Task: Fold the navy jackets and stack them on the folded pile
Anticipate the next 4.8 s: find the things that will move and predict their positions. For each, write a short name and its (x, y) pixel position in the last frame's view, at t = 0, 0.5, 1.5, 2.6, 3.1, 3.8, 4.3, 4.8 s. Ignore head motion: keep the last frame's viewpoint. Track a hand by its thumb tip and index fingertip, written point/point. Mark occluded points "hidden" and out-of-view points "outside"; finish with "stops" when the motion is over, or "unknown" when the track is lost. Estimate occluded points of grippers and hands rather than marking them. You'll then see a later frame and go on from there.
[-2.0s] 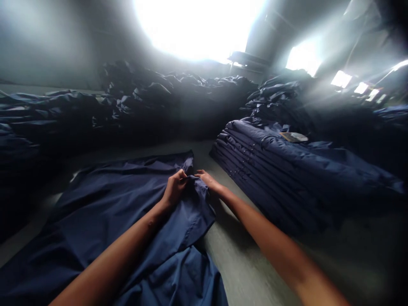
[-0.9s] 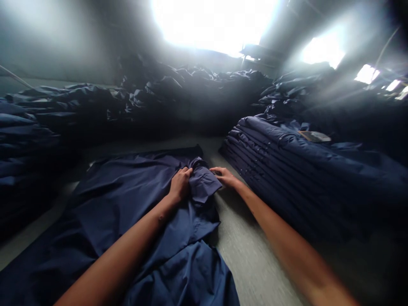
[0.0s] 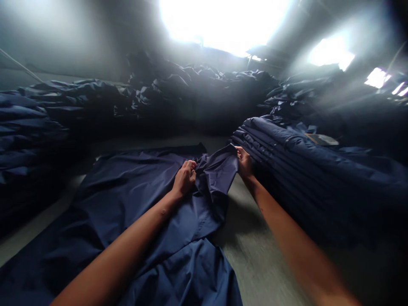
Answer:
navy hooded jacket: (154, 217) (154, 216) (155, 215) (155, 220) (164, 228) (163, 236) (159, 230) (158, 230)
left hand: (195, 171)/(197, 166) (203, 179)/(207, 177) (202, 183)/(211, 171) (199, 174)/(204, 169) (60, 233)/(66, 219) (48, 287)/(80, 250) (47, 260)/(53, 242) (64, 244)/(64, 243)
right hand: (232, 154)/(229, 150) (218, 170)/(218, 168) unknown

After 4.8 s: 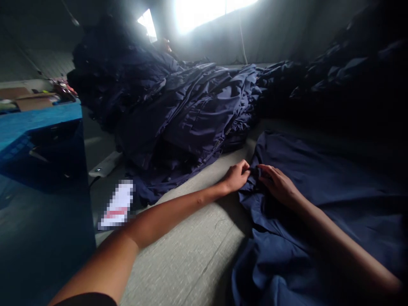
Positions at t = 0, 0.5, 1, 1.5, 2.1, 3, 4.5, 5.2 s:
navy hooded jacket: (316, 219) (322, 227) (327, 225) (322, 228) (327, 231) (324, 232) (330, 234) (308, 214)
left hand: (249, 171)/(249, 170) (240, 158)/(239, 159) (241, 147)/(239, 149) (248, 177)/(241, 179) (237, 159)/(230, 165) (240, 173)/(228, 171) (250, 176)/(260, 162) (255, 191)/(254, 173)
right hand: (260, 178)/(256, 168) (269, 173)/(266, 162) (270, 176)/(267, 160) (274, 185)/(264, 182) (271, 180)/(265, 164) (279, 186)/(258, 177) (275, 178)/(266, 160) (272, 183)/(262, 168)

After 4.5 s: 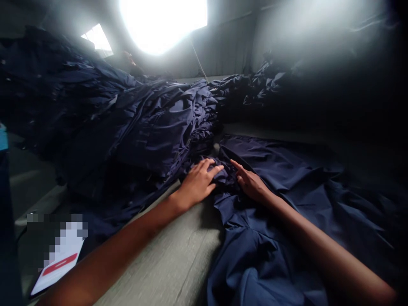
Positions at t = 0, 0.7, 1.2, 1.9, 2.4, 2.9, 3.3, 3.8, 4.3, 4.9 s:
navy hooded jacket: (284, 217) (268, 204) (277, 259) (280, 241) (280, 244) (264, 219) (250, 206) (256, 200) (250, 192) (255, 197)
left hand: (216, 181)/(223, 166) (224, 194)/(222, 177) (209, 203)/(218, 184) (218, 207)/(223, 192) (243, 193)/(248, 184) (248, 214)/(254, 206) (387, 303)/outside (341, 269)/(378, 271) outside outside
right hand: (239, 177)/(230, 162) (238, 183)/(228, 171) (247, 213)/(234, 194) outside/(401, 253) outside outside outside unknown

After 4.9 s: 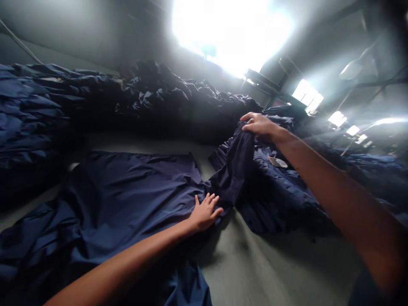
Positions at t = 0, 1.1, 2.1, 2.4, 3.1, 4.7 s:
navy hooded jacket: (131, 217) hidden (154, 231) (157, 231) (176, 227) (173, 242)
right hand: (244, 129)/(242, 122) (207, 172)/(203, 172) (186, 200)/(183, 190) (189, 203)/(187, 192) (202, 191)/(194, 186) (92, 269)/(85, 225)

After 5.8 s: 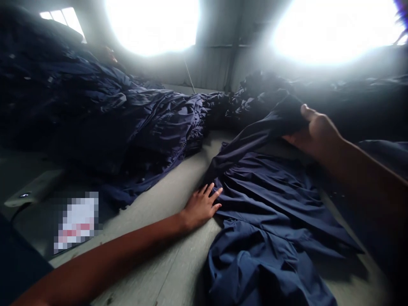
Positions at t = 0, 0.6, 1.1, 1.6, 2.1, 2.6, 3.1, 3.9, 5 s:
navy hooded jacket: (271, 211) (266, 209) (257, 207) (254, 207) (250, 202) (248, 201) (241, 188) (237, 178) (246, 179)
left hand: (221, 205)/(223, 188) (210, 196)/(203, 195) (204, 203)/(200, 196) (222, 191)/(229, 185) (247, 177)/(249, 166) (239, 179)/(240, 169) (230, 164)/(231, 159) (225, 159)/(226, 154) (231, 161)/(228, 164)

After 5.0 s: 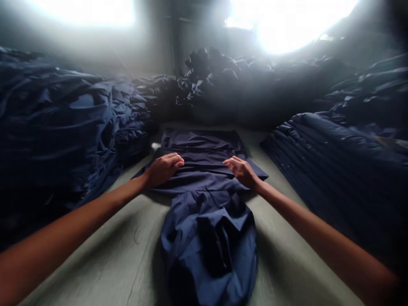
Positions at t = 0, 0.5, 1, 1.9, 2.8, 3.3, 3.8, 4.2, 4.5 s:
navy hooded jacket: (205, 180) (203, 179) (207, 183) (201, 172) (202, 170) (203, 169) (202, 169) (204, 170) (203, 172)
left hand: (182, 164)/(182, 167) (173, 279)/(182, 269) unknown
right hand: (229, 165)/(223, 165) (235, 289)/(225, 276) (246, 194)/(250, 204) (221, 161)/(223, 154) (232, 149)/(231, 140) (233, 147)/(230, 140) (238, 152)/(233, 139) (235, 160)/(226, 154) (240, 176)/(233, 179)

